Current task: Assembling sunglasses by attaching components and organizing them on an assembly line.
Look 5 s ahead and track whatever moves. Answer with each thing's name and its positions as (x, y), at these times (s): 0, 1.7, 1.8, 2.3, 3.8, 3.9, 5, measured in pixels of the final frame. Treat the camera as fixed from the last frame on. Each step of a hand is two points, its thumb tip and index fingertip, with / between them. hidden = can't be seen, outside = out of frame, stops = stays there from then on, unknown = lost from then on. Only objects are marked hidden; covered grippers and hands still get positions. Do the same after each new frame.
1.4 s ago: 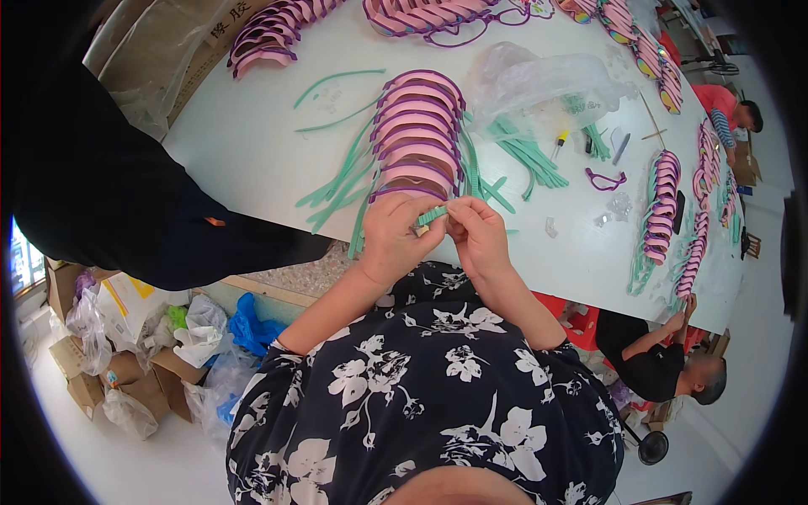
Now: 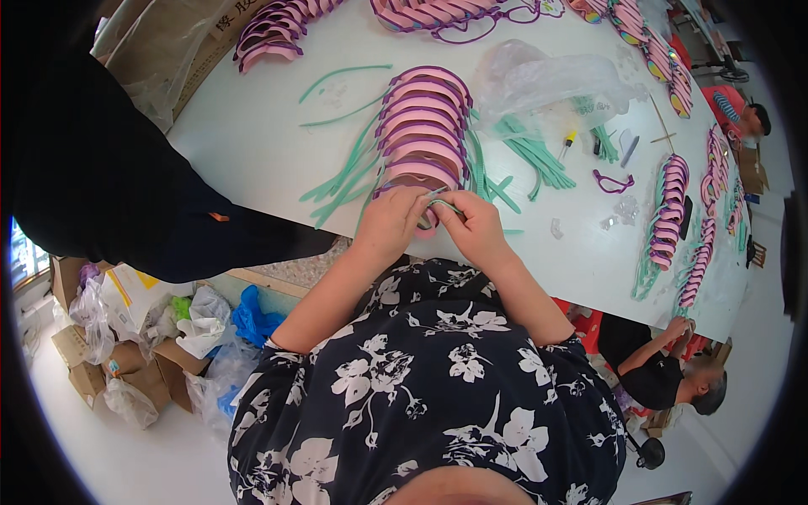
pink and purple goggles with green straps: (420, 215) (411, 225) (410, 226) (404, 225) (415, 205) (415, 205) (419, 185)
pink and purple goggles with green straps: (419, 189) (419, 189) (414, 193) (411, 193) (417, 183) (417, 182) (445, 213)
left hand: (423, 201)/(422, 193) (447, 271)/(455, 252) (452, 275)/(462, 259) (385, 226)/(362, 225) (394, 215)/(386, 207) (395, 215)/(386, 207) (387, 206)/(371, 187)
right hand: (439, 208)/(435, 199) (466, 215)/(467, 208) (443, 200)/(448, 188) (436, 200)/(440, 187) (445, 192)/(448, 182) (446, 192)/(450, 181) (477, 227)/(483, 214)

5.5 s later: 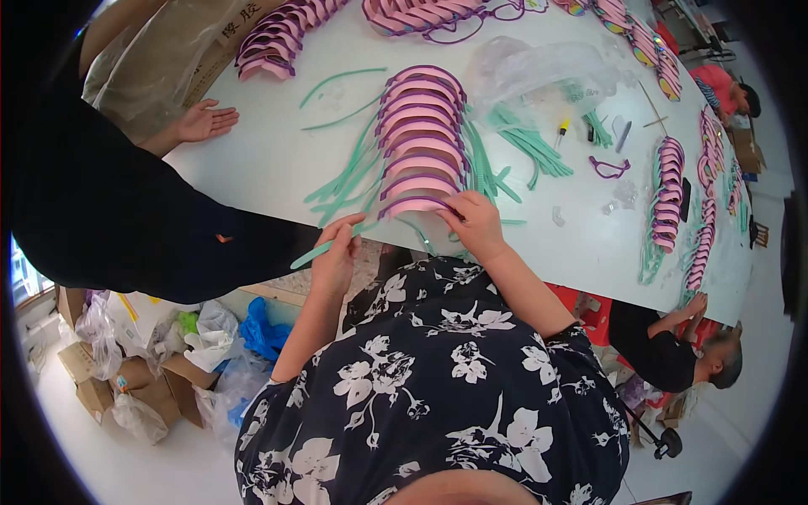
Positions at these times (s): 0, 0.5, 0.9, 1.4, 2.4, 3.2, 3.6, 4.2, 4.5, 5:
clear plastic strap buckle: hidden hidden hidden (523, 224) (510, 200) (425, 223) (440, 210) (433, 219) (427, 216) (423, 223)
left hand: (350, 229)/(359, 217) (366, 248)/(369, 233) (381, 243)/(389, 227) (414, 267)/(423, 251) (424, 267)/(428, 255) (419, 273)/(413, 266) (414, 238)/(412, 228) (418, 230)/(421, 225) (420, 224)/(421, 223) (420, 240)/(416, 243)
right hand: (444, 212)/(448, 201) (438, 205)/(444, 192) (467, 235)/(473, 217) (516, 220)/(521, 213) (519, 195)/(510, 198) (431, 221)/(429, 219) (447, 209)/(439, 210) (443, 208)/(434, 213) (436, 215)/(432, 217) (432, 219)/(432, 215)

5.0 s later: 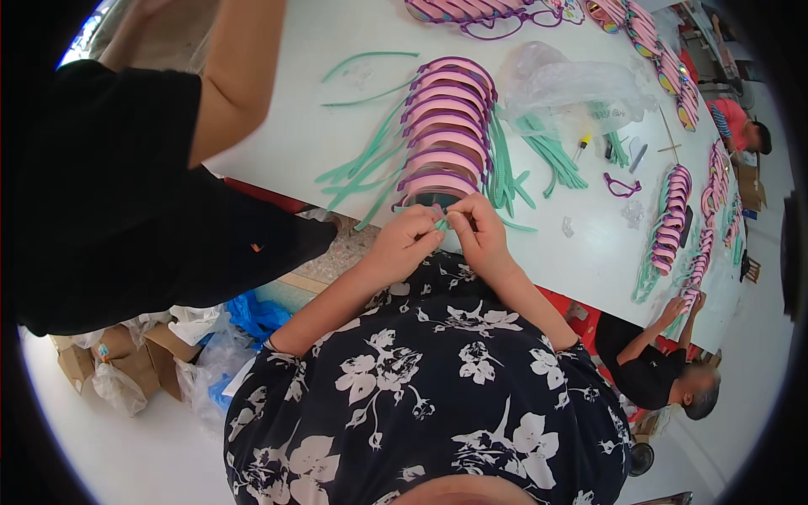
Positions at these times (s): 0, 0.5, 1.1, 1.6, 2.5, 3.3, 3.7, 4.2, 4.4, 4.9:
left hand: (438, 237)/(432, 239) (427, 234)/(425, 247) (427, 223)/(422, 240) (413, 168)/(411, 172) (362, 97)/(358, 88) (403, 205)/(405, 195) (408, 204)/(411, 194) (417, 206)/(421, 193) (424, 214)/(427, 200) (427, 205)/(427, 204)
right hand: (453, 217)/(454, 213) (453, 214)/(451, 212) (455, 210)/(452, 211) (448, 228)/(447, 215) (443, 230)/(442, 220) (427, 222)/(429, 214) (434, 220)/(440, 217) (439, 219)/(446, 216) (438, 220)/(444, 218) (431, 218)/(436, 203)

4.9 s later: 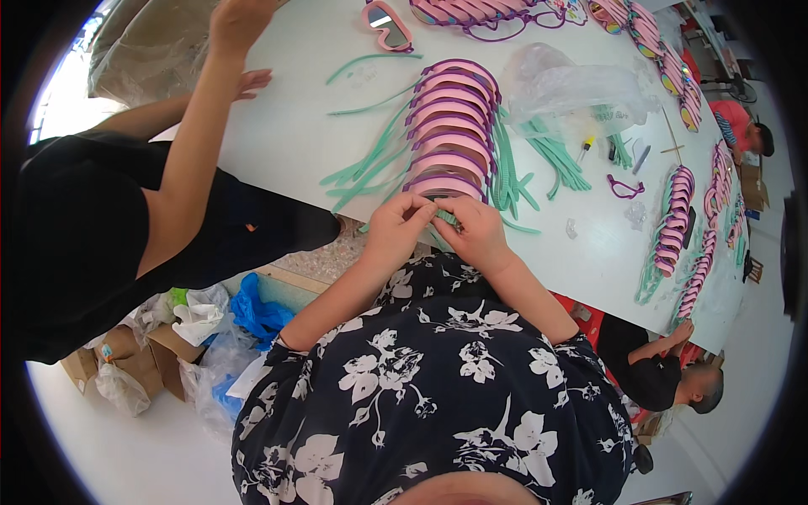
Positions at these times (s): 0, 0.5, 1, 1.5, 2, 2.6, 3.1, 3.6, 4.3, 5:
clear plastic strap buckle: (447, 217) (455, 213) (450, 202) (448, 199) (444, 201) (436, 170) (396, 147) (426, 185) (456, 202) (471, 213)
left hand: (432, 208)/(431, 206) (430, 199)/(432, 201) (448, 213)/(448, 202) (439, 200)/(434, 202) (442, 205)/(440, 197) (420, 197)/(426, 184) (397, 167)/(414, 164) (418, 195)/(431, 185) (448, 204)/(458, 192) (461, 208)/(477, 198)
right hand: (435, 220)/(440, 205) (438, 216)/(442, 196) (459, 198)/(451, 180) (450, 205)/(450, 189) (446, 214)/(448, 202) (506, 231)/(511, 216) (477, 248)/(481, 239) (522, 221)/(519, 200) (476, 229)/(473, 213) (484, 206)/(475, 205)

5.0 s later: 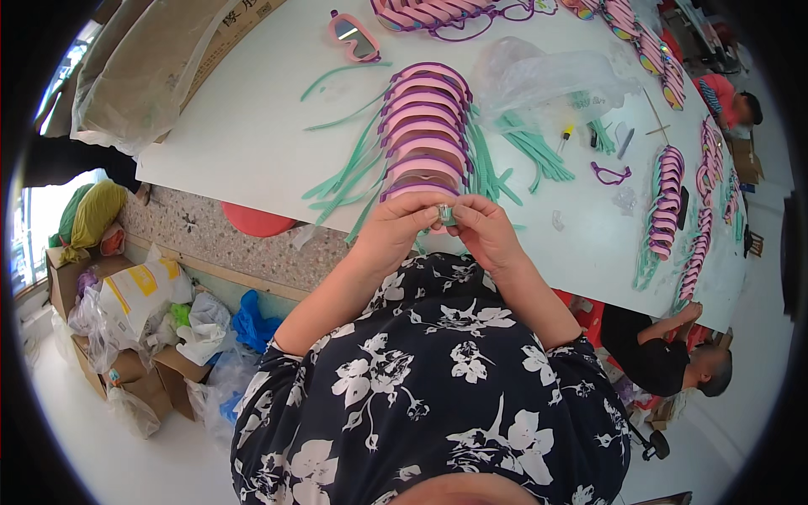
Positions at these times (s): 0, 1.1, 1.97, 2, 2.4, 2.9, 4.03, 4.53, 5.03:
pink and purple goggles with green straps: (423, 215) (424, 219) (429, 215) (430, 215) (436, 213) (445, 211) (444, 207) (438, 213) (436, 215)
left hand: (434, 210)/(450, 199) (444, 217)/(450, 207) (436, 207)/(446, 198) (436, 207)/(446, 198) (440, 204)/(449, 196) (449, 218)/(450, 213) (454, 215)/(453, 216) (444, 215)/(442, 218) (438, 219)/(436, 220)
right hand: (459, 206)/(450, 206) (472, 207)/(464, 221) (472, 195)/(456, 196) (472, 195)/(456, 196) (476, 198)/(461, 197) (503, 198)/(498, 196) (514, 108)/(516, 106) (536, 106)/(532, 100) (540, 105)/(539, 101)

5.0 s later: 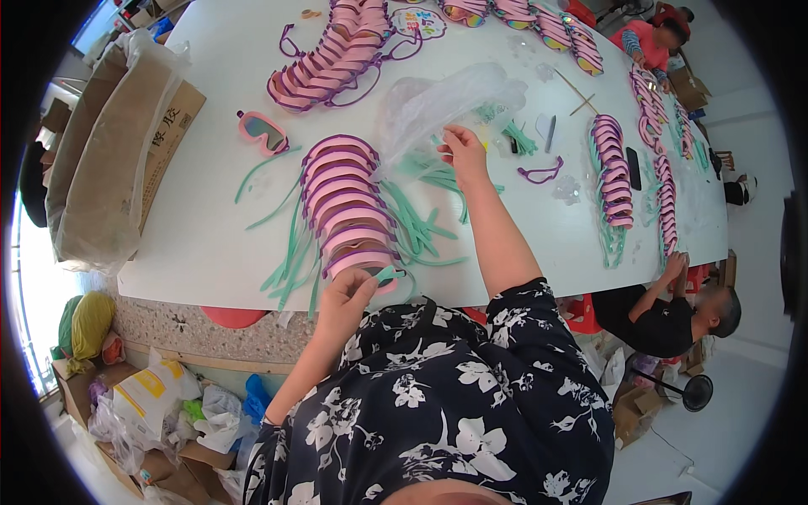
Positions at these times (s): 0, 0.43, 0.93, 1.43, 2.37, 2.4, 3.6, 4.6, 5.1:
left hand: (372, 282)/(372, 283) (372, 277)/(372, 280) (372, 274)/(372, 277) (363, 274)/(363, 275) (368, 281)/(368, 268) (368, 282)/(369, 269) (385, 286)/(378, 267) (357, 271)/(356, 256) (359, 272)/(358, 266)
right hand: (447, 136)/(445, 132) (438, 137)/(439, 138) (444, 136)/(444, 131) (401, 236)/(393, 233) (404, 255)/(392, 247) (403, 256)/(392, 247) (387, 265)/(389, 278) (370, 289)/(366, 271) (376, 277)/(378, 278)

